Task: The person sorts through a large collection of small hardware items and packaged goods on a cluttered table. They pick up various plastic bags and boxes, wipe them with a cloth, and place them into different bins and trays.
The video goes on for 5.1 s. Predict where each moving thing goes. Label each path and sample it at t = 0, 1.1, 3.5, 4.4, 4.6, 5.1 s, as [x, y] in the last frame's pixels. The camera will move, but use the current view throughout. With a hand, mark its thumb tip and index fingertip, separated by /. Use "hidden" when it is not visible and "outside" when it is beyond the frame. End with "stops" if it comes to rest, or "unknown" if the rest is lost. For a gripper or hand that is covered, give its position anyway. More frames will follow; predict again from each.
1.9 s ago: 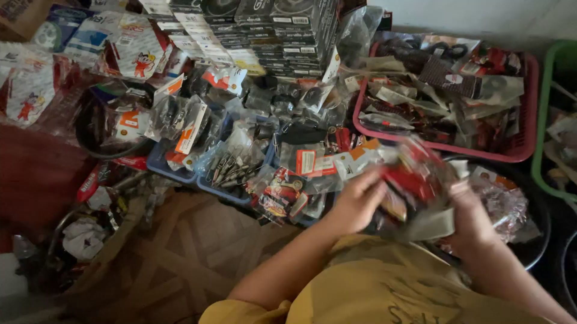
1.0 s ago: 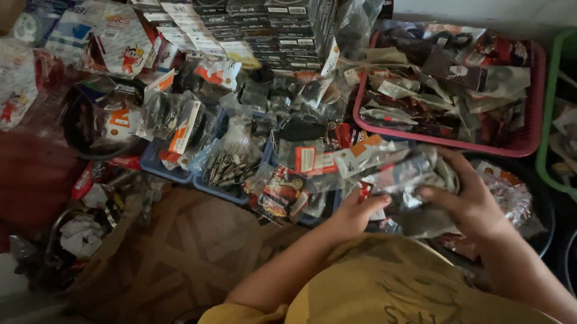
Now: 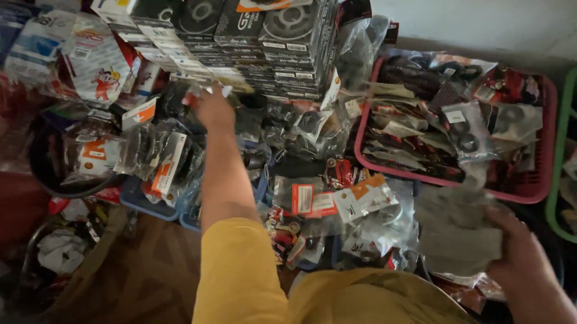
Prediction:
grey wiping cloth: [455, 229] [412, 193] [395, 222] [453, 206] [467, 218] [480, 204]
red and white parts packet: [206, 95] [394, 236] [508, 168] stops
red and black seal packet with flame logo: [283, 236] [283, 236] [367, 240] [431, 276] [425, 272] [435, 246]
left hand: [217, 104]/[216, 83] [390, 227]/[392, 200] [361, 193]/[382, 187] [426, 247]/[430, 241] [393, 216]/[405, 227] [396, 234]/[418, 204]
right hand: [494, 213]/[479, 201] [386, 244]/[387, 224] [376, 266]/[369, 230] [450, 218]/[460, 189] [483, 211]/[473, 191] [449, 230]/[482, 218]

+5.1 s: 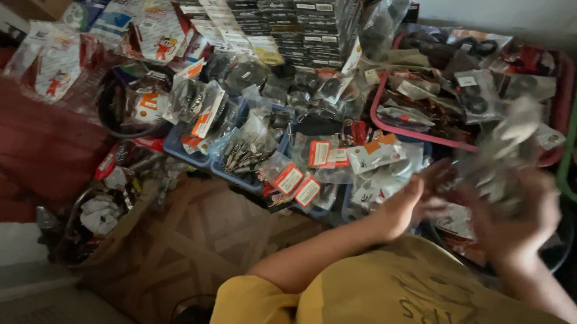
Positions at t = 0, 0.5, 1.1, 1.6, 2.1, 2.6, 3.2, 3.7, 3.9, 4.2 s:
grey wiping cloth: [505, 162] [484, 175] [452, 204] [462, 199] [485, 188] [457, 164] [451, 173] [489, 187] [474, 189] [465, 162]
red and black seal packet with flame logo: [455, 184] [439, 176] [473, 135] [515, 95] stops
clear seal packet with red label: [282, 175] [282, 175] [282, 175] [289, 165] [295, 166] [379, 162] [393, 156] [388, 161] [388, 161] [399, 168]
clear seal packet with red label: [307, 192] [307, 192] [307, 192] [315, 183] [301, 177] [383, 167] [391, 162] [386, 163] [391, 165] [393, 164]
left hand: [415, 193]/[440, 168] [435, 197]/[437, 205] [376, 184]/[372, 164] [317, 200]/[302, 164] [296, 173]/[295, 153] [358, 177]/[360, 152] [371, 166]/[371, 139] [365, 162]/[362, 148] [360, 150]/[365, 144] [370, 153]/[370, 156]
right hand: [469, 191]/[506, 175] [481, 183]/[489, 157] [477, 169]/[478, 171] [489, 174]/[470, 179] [524, 176]/[509, 146] [457, 193]/[472, 159] [473, 174]/[479, 139] [536, 165]/[540, 140] [510, 176]/[519, 150] [457, 190]/[481, 161]

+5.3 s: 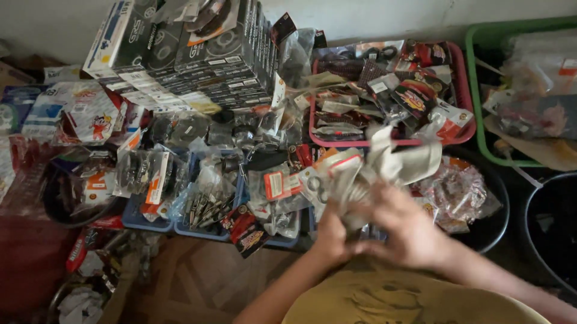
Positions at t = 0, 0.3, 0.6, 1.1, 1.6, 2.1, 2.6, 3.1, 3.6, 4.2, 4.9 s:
grey wiping cloth: [388, 171] [387, 181] [402, 199] [412, 143] [419, 204] [428, 196] [364, 175] [400, 172] [403, 179] [403, 184] [404, 172]
clear seal packet with red label: [352, 193] [375, 196] [389, 217] [412, 102] [407, 110] stops
clear seal packet with red label: [320, 184] [320, 184] [320, 184] [320, 184] [330, 180] [321, 179] [326, 189] [352, 200] [364, 177] [362, 194] [388, 94]
orange and white carded seal packet: [341, 164] [341, 164] [341, 164] [341, 164] [341, 164] [341, 164] [341, 164] [341, 164] [341, 164] [341, 164] [320, 171]
left hand: [343, 195]/[361, 176] [381, 218]/[389, 199] [375, 241]/[369, 180] [332, 200]/[330, 177] [346, 208]/[331, 169] [337, 194]/[306, 160] [314, 175]/[343, 174] [341, 192]/[365, 186] [353, 191]/[342, 155] [361, 214]/[353, 180] [334, 189]/[331, 174]
right hand: [359, 233]/[355, 196] [382, 193]/[377, 160] [403, 226]/[391, 181] [449, 103]/[446, 99] [441, 180]/[427, 184] [442, 189]/[446, 157] [382, 206]/[367, 174] [387, 157]/[387, 135] [385, 185]/[399, 151] [407, 178]/[401, 158] [414, 140]/[408, 154]

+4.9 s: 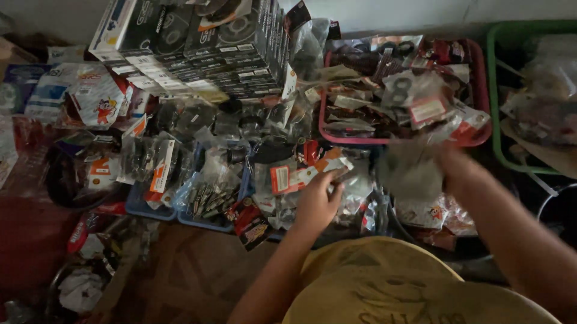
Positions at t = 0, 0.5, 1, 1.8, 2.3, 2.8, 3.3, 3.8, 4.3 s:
grey wiping cloth: [413, 171] [438, 209] [417, 181] [376, 191] [410, 200] [382, 184] [397, 200] [400, 169] [446, 187]
orange and white carded seal packet: [328, 167] [336, 164] [340, 171] [355, 183] [359, 204] [359, 199] [356, 182] [383, 79] [383, 79]
left hand: [341, 186]/[339, 171] [336, 189]/[326, 152] [340, 187]/[335, 166] [338, 182]/[352, 179] [357, 212]/[355, 173] [343, 187]/[368, 187] [352, 187]/[343, 173] [304, 190]/[288, 170] [305, 186]/[301, 163]
right hand: [426, 139]/[418, 153] [454, 178]/[438, 180] [429, 177]/[425, 154] [360, 228]/[355, 198] [394, 197]/[398, 172] [382, 212]/[362, 189] [378, 187]/[391, 177] [419, 147]/[412, 152] [488, 160]/[467, 157]

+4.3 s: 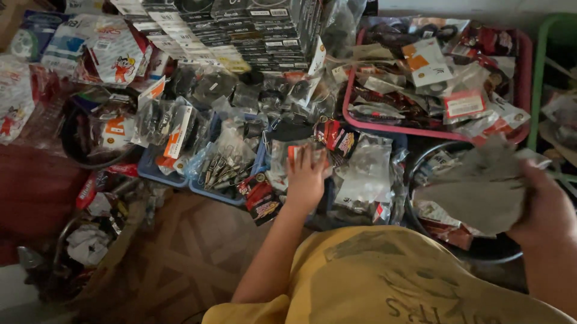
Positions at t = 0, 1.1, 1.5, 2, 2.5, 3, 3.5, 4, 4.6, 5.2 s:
grey wiping cloth: [478, 189] [445, 179] [466, 164] [447, 166] [428, 212] [448, 191] [457, 192] [454, 195] [432, 155] [440, 213]
clear seal packet with red label: [299, 159] [395, 180] [433, 165] [425, 190] [423, 170] [491, 32] stops
seal packet with red label and yellowish back: [327, 170] [327, 170] [327, 170] [327, 170] [327, 170] [305, 160] [293, 155] [297, 156] [400, 181] [417, 204]
left hand: [324, 172]/[323, 148] [352, 174]/[373, 171] [377, 174]/[383, 146] [410, 205]/[417, 171] [388, 185]/[379, 165] [328, 171]/[316, 151] [298, 158]/[296, 152] [293, 165]/[298, 146] [364, 167]/[382, 169] [380, 183]/[386, 200]
right hand: [532, 166]/[507, 161] [470, 170]/[452, 155] [448, 177]/[478, 142] [449, 178]/[452, 141] [439, 173]/[437, 171] [472, 162]/[456, 166] [488, 171]/[475, 165] [490, 166]/[474, 160] [439, 175]/[448, 150] [453, 219]/[423, 154]

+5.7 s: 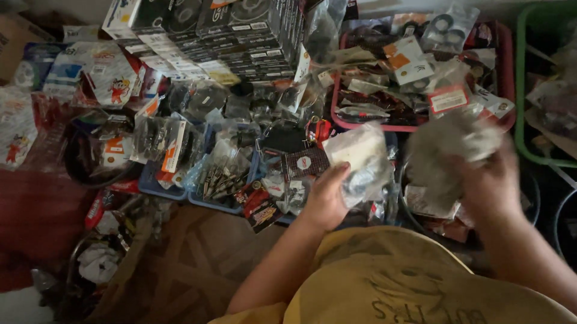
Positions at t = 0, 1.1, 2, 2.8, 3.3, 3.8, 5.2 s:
grey wiping cloth: [448, 157] [423, 173] [397, 153] [414, 203] [418, 206] [433, 166] [424, 163]
seal packet with red label and yellowish back: [359, 162] [368, 149] [374, 181] [385, 156] [412, 66] stops
dark checkered packet with round logo: [305, 163] [305, 163] [305, 163] [305, 163] [307, 169] [306, 157] [362, 183]
left hand: [366, 194]/[357, 166] [343, 159]/[365, 146] [377, 185]/[397, 174] [355, 174]/[361, 176] [311, 187]/[300, 159] [312, 165]/[304, 128] [346, 185]/[371, 171]
right hand: [434, 160]/[453, 137] [418, 170]/[423, 146] [385, 175]/[392, 160] [405, 172]/[408, 171] [416, 174]/[405, 185] [454, 158]/[451, 138] [408, 174]/[437, 136]

